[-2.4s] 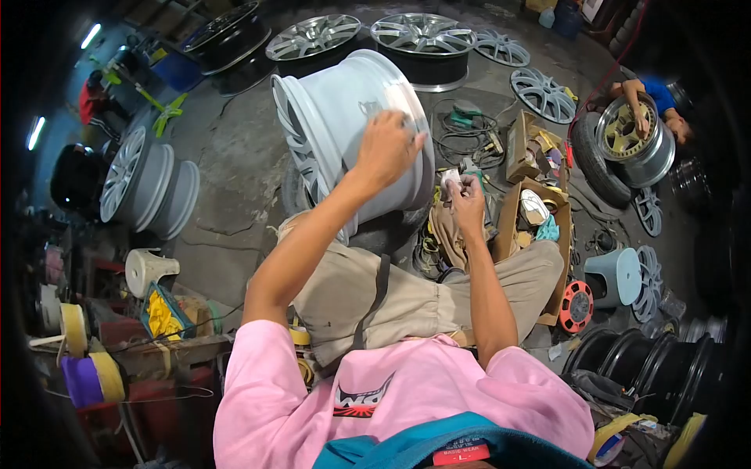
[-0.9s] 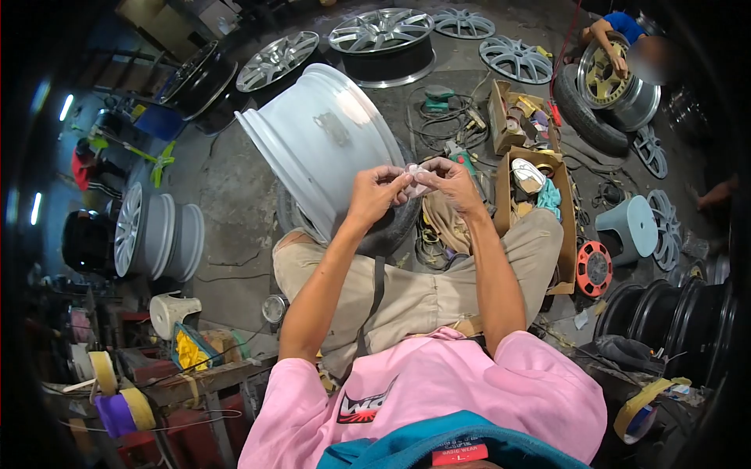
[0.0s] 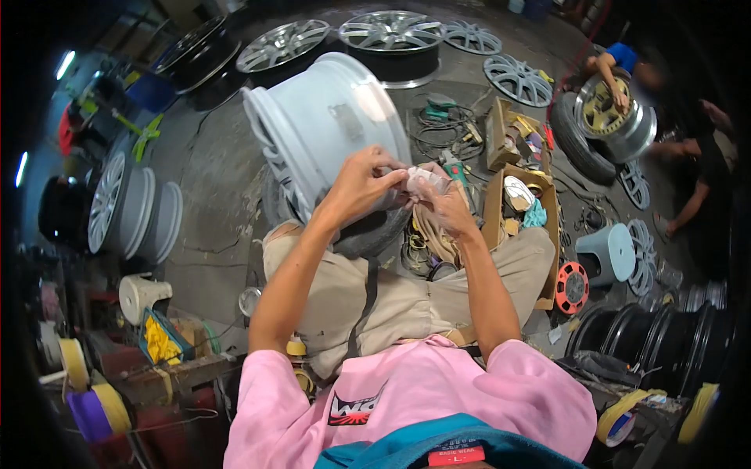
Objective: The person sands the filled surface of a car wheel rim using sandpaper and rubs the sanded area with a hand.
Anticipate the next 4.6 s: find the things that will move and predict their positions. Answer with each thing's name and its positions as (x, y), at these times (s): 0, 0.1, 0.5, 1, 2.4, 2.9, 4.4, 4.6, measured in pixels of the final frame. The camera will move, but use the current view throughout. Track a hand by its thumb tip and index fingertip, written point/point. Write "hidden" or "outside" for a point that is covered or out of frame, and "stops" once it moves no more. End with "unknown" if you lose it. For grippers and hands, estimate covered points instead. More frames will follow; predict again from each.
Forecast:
whitish worn sandpaper piece: (424, 181) (415, 177) (394, 137) (367, 108) (351, 89) (370, 104) (372, 97) (388, 113)
left hand: (400, 170)/(399, 167) (389, 166)/(390, 160) (294, 73)/(290, 86) (280, 67)/(276, 99) (285, 68)/(274, 103) (285, 70)/(277, 102) (285, 71)/(275, 105) (288, 72)/(282, 102)
right hand: (417, 179)/(413, 180) (408, 170)/(404, 173) (384, 135)/(387, 128) (356, 113)/(353, 103) (348, 97)/(353, 92) (358, 103)/(369, 99) (359, 106)/(377, 104) (370, 114)/(388, 114)

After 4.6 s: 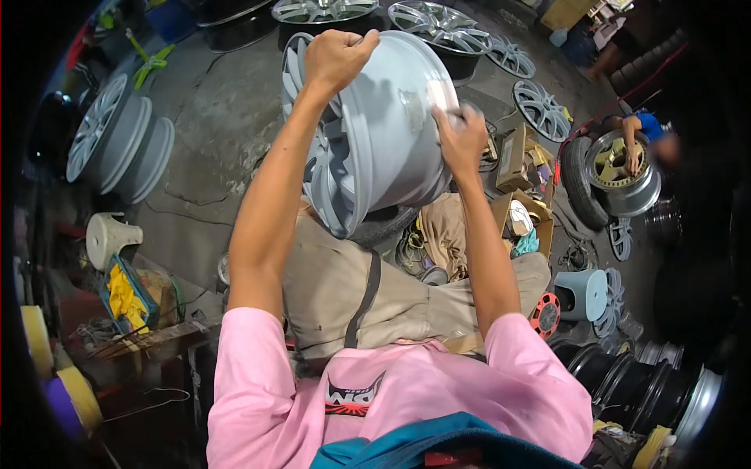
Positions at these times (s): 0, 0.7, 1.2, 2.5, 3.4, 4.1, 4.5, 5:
whitish worn sandpaper piece: (453, 116) (454, 128) (438, 88) (449, 123) (442, 117) (472, 196) (473, 201) (425, 203)
left hand: (376, 36)/(353, 65) (375, 34)/(351, 65) (375, 34)/(351, 64) (374, 35)/(349, 65) (371, 35)/(346, 64) (423, 72)/(418, 59) (434, 258)/(416, 241) (419, 203)/(414, 200)
right hand: (436, 111)/(450, 117) (434, 122)/(449, 127) (428, 77)/(442, 84) (436, 110)/(453, 120) (436, 103)/(454, 123) (466, 184)/(473, 202) (473, 186)/(476, 204) (430, 185)/(434, 195)

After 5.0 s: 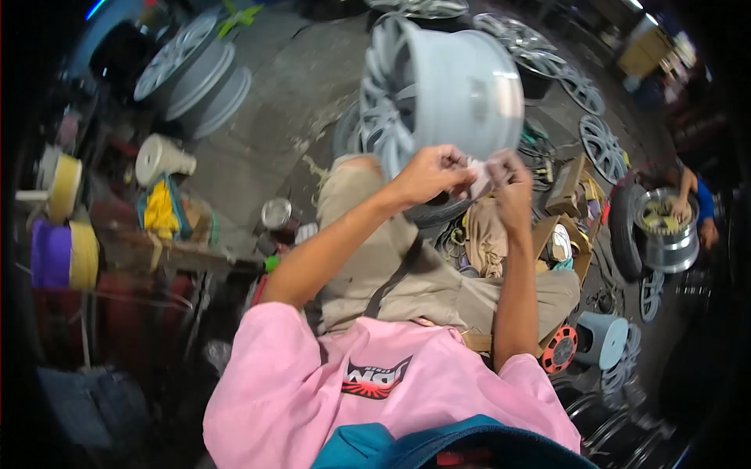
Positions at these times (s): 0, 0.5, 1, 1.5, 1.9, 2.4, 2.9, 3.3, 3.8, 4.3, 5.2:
whitish worn sandpaper piece: (479, 176) (288, 174) (302, 242) hidden hidden hidden hidden hidden hidden hidden hidden
reddish-brown sandpaper piece: hidden hidden hidden hidden (305, 220) (344, 139) (495, 195) (493, 212) (496, 209) (528, 130) (510, 72)
left hand: (474, 173)/(470, 171) (284, 177)/(281, 178) (296, 243)/(292, 244) (310, 237)/(303, 231) (305, 219)/(306, 221) (327, 145)/(330, 143) (450, 185)/(450, 170) (473, 212)/(479, 194) (479, 216)/(484, 202) (459, 13)/(441, 28) (429, 1)/(412, 25)
right hand: (486, 160)/(488, 172) (488, 81)/(494, 66) (488, 104)/(493, 86) (482, 123)/(490, 106) (486, 155)/(488, 143) (460, 181)/(461, 170) (489, 198)/(496, 195) (481, 216)/(484, 207) (487, 209)/(485, 204) (522, 128)/(525, 127) (507, 75)/(509, 74)

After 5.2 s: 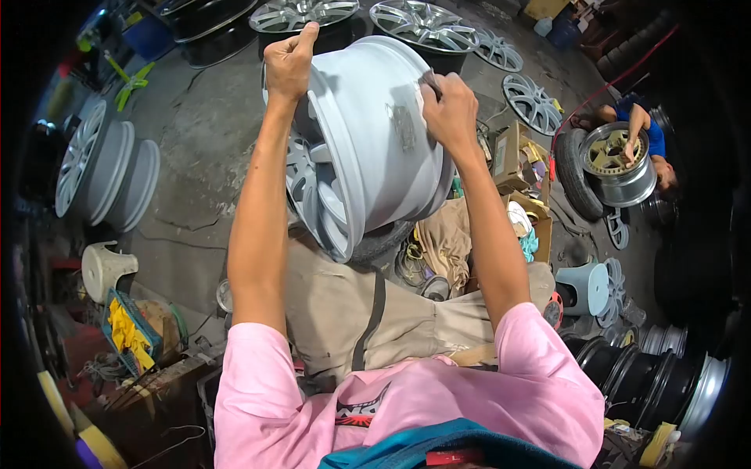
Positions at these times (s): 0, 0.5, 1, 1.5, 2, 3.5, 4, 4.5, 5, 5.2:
reddish-brown sandpaper piece: (431, 83) (440, 104) (430, 79) (436, 93) (442, 96) (437, 96) (434, 89) (444, 117) (454, 148) (439, 98)
right hand: (428, 88)/(430, 85) (433, 108)/(435, 105) (426, 86)/(426, 79) (429, 95)/(434, 95) (437, 103)/(435, 100) (431, 100)/(432, 95) (431, 97)/(431, 92) (441, 118)/(441, 116) (443, 152)/(443, 142) (433, 104)/(433, 97)

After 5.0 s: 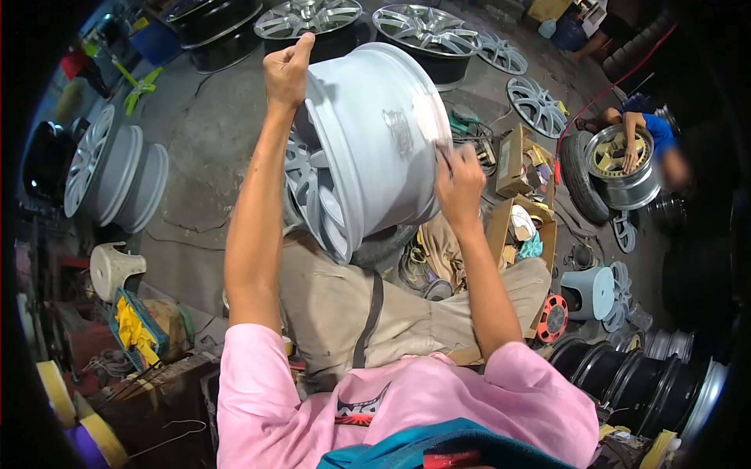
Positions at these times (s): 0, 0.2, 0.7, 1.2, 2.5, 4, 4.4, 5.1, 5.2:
reddish-brown sandpaper piece: (451, 152) (434, 103) (466, 190) (427, 139) (440, 108) (463, 131) (462, 123) (456, 106) (453, 117)
right hand: (440, 157)/(439, 147) (428, 109)/(429, 102) (459, 196)/(459, 190) (426, 150)/(428, 140) (434, 110)/(442, 110) (448, 126)/(460, 133) (451, 122)/(460, 131) (441, 105)/(456, 112) (441, 116)/(455, 121)

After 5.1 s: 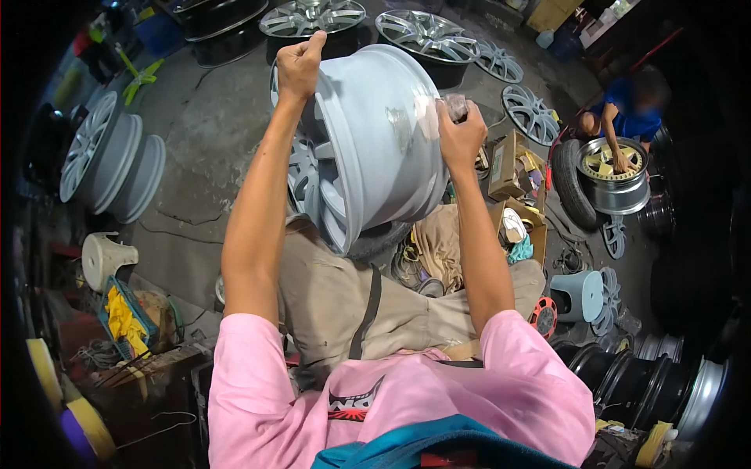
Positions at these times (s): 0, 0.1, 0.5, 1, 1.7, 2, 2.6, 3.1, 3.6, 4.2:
grey primed wheel rim with filler patch: (364, 143) (362, 143) (357, 143) (354, 145) (355, 143) (357, 142) (361, 142) (364, 142) (386, 147) (397, 158)
reddish-brown sandpaper piece: (455, 107) (453, 116) (435, 119) (425, 98) (428, 93) (431, 91) (431, 93) (423, 84) (510, 199) (518, 198)
left hand: (322, 33)/(310, 66) (321, 32)/(310, 65) (318, 32)/(309, 65) (322, 33)/(310, 67) (323, 33)/(310, 67) (319, 34)/(308, 67) (325, 32)/(314, 66) (321, 32)/(309, 65) (378, 61)/(356, 66) (420, 112)/(436, 100)
right hand: (442, 105)/(455, 112) (441, 115)/(454, 121) (431, 119)/(437, 112) (425, 108)/(422, 92) (427, 105)/(426, 92) (431, 101)/(433, 95) (430, 102)/(430, 99) (423, 95)/(427, 95) (506, 198)/(507, 189) (518, 205)/(521, 196)

